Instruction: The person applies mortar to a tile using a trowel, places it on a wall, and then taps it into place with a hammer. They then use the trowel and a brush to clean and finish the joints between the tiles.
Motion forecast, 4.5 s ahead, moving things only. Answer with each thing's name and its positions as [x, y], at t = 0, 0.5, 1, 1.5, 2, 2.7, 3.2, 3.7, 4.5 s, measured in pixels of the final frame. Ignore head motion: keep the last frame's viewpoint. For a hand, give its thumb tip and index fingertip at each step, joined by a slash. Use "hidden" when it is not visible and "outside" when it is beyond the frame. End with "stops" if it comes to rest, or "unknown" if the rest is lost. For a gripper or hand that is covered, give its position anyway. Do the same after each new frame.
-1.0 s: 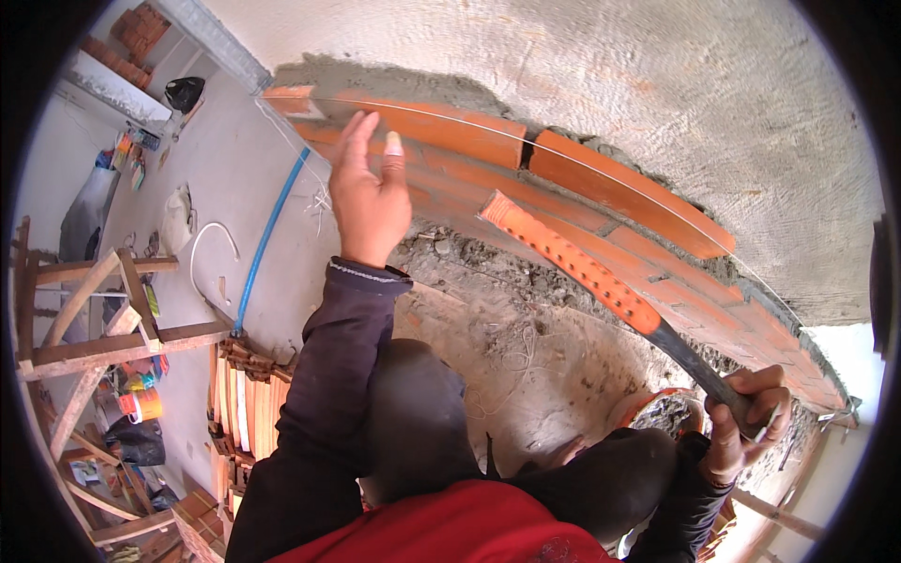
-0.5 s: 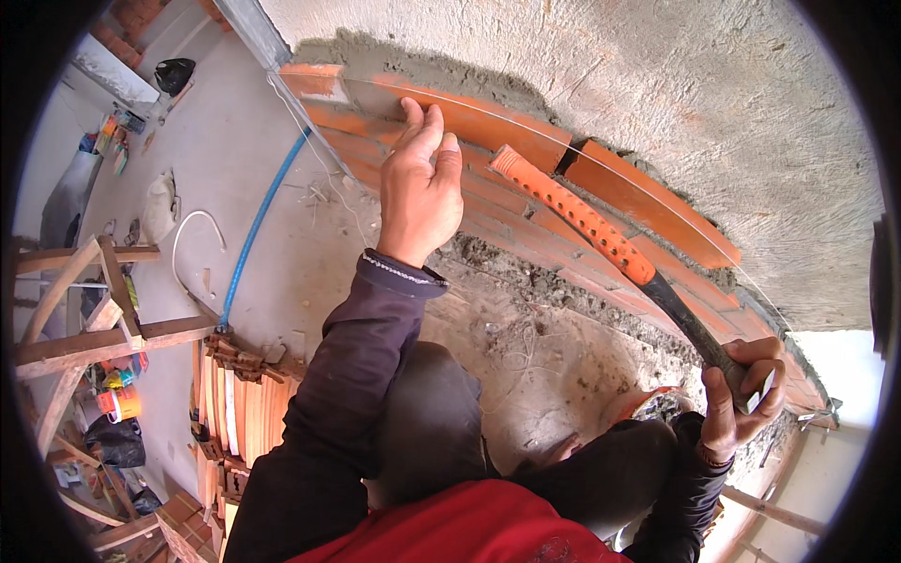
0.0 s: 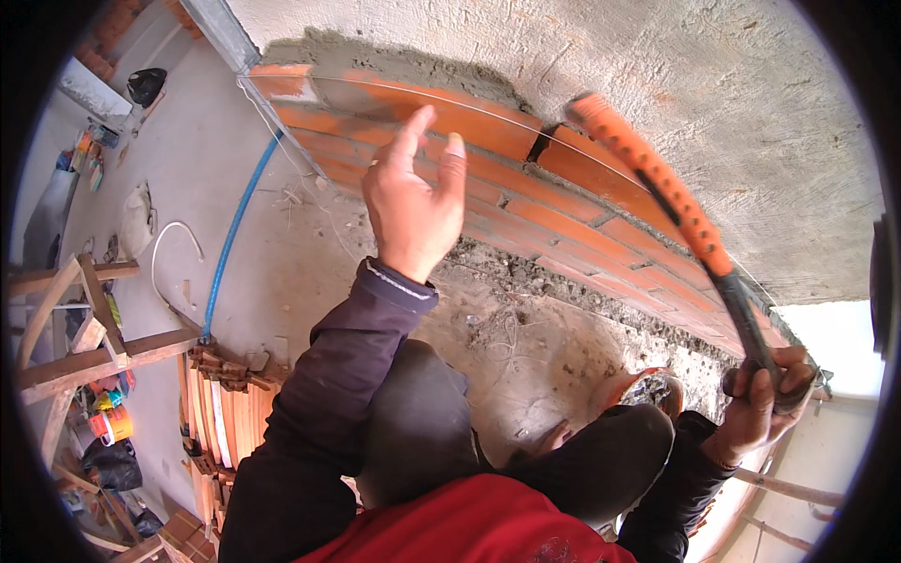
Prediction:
hammer with orange and black handle: [711, 253] [755, 300] [767, 302] [667, 337] [521, 360] [524, 370] [522, 359] stops
left hand: [453, 146]/[430, 114] [511, 152]/[528, 120] [547, 129]/[557, 118] [484, 155]/[484, 137] [434, 305]/[430, 254] [524, 209]/[465, 133] [535, 217]/[477, 140] [286, 92]/[306, 116] [455, 147]/[444, 163]
right hand: [762, 371]/[778, 378] [788, 406]/[798, 401] [796, 401]/[805, 403] [735, 396]/[747, 375] [562, 333]/[565, 325] [573, 344]/[571, 337] [567, 347]/[568, 327] [702, 375]/[707, 353] [665, 417]/[665, 406]

